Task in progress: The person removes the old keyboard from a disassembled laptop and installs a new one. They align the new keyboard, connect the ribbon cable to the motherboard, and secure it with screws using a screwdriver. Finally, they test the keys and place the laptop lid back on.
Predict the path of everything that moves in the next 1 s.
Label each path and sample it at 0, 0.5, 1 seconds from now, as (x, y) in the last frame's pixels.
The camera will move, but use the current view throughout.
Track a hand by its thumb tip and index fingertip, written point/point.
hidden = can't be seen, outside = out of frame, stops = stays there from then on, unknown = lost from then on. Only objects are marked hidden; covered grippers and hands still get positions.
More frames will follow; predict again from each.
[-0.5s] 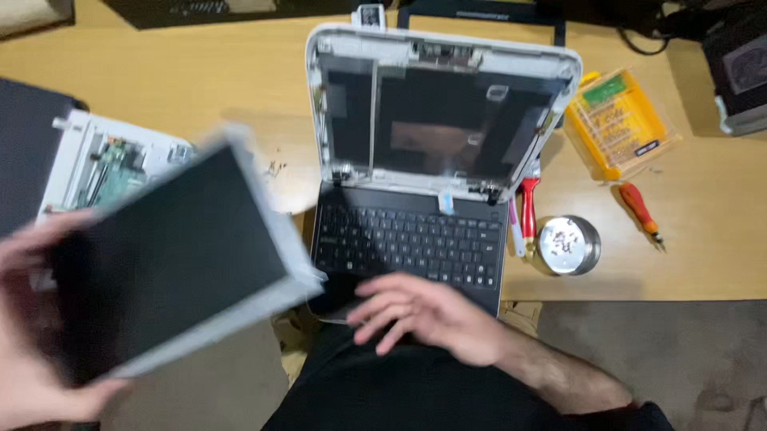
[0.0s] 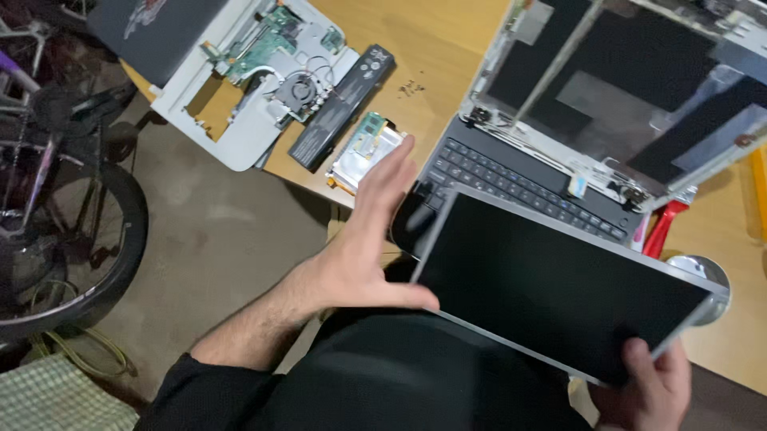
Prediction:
laptop LCD screen panel: (557, 285) (543, 281) (469, 308)
left hand: (437, 302)/(415, 171) (389, 244)/(396, 241) (385, 214)/(389, 190)
right hand: (631, 341)/(642, 303) (612, 334)/(639, 295) (561, 342)/(536, 314)

